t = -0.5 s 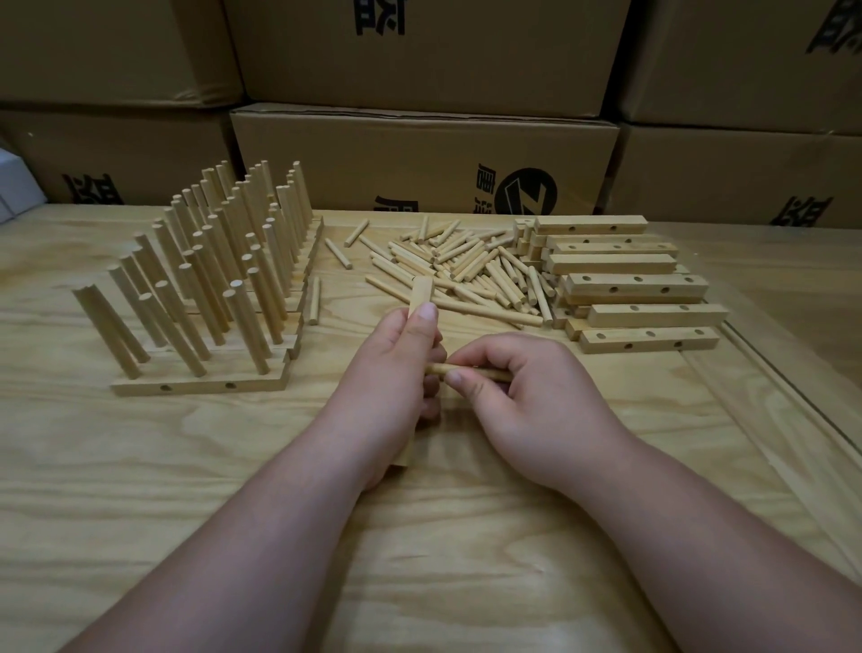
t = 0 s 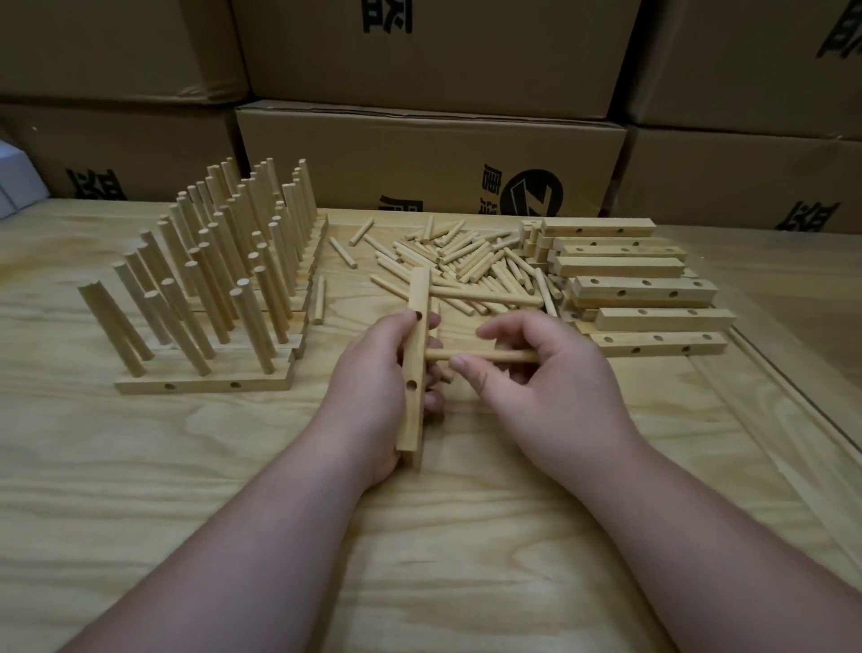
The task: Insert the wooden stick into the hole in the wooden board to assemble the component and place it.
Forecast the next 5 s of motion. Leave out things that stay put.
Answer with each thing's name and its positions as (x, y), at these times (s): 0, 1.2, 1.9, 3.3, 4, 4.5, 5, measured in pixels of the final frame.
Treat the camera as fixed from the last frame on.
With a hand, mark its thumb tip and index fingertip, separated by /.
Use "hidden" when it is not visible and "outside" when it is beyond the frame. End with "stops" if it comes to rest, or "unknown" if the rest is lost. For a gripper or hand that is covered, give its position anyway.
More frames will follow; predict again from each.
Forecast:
wooden board with holes: (414, 359) (361, 321) (389, 321) (386, 322) (440, 346) (447, 355) (451, 358)
wooden stick: (482, 355) (414, 283) (453, 306) (450, 306) (510, 348) (516, 354) (523, 361)
wooden stick: hidden (470, 331) (465, 376) (465, 375) (508, 425) (517, 431) (516, 437)
wooden stick: (486, 296) (383, 227) (440, 246) (436, 246) (503, 281) (509, 287) (515, 288)
left hand: (403, 310)/(443, 321) (325, 279)/(369, 261) (368, 274)/(393, 264) (364, 283)/(412, 312) (432, 303)/(463, 349) (442, 310)/(467, 355) (446, 313)/(466, 359)
right hand: (453, 357)/(475, 341) (509, 341)/(500, 334) (459, 390)/(457, 376) (504, 320)/(483, 342) (562, 281)/(546, 271) (567, 288)/(545, 276) (573, 286)/(552, 275)

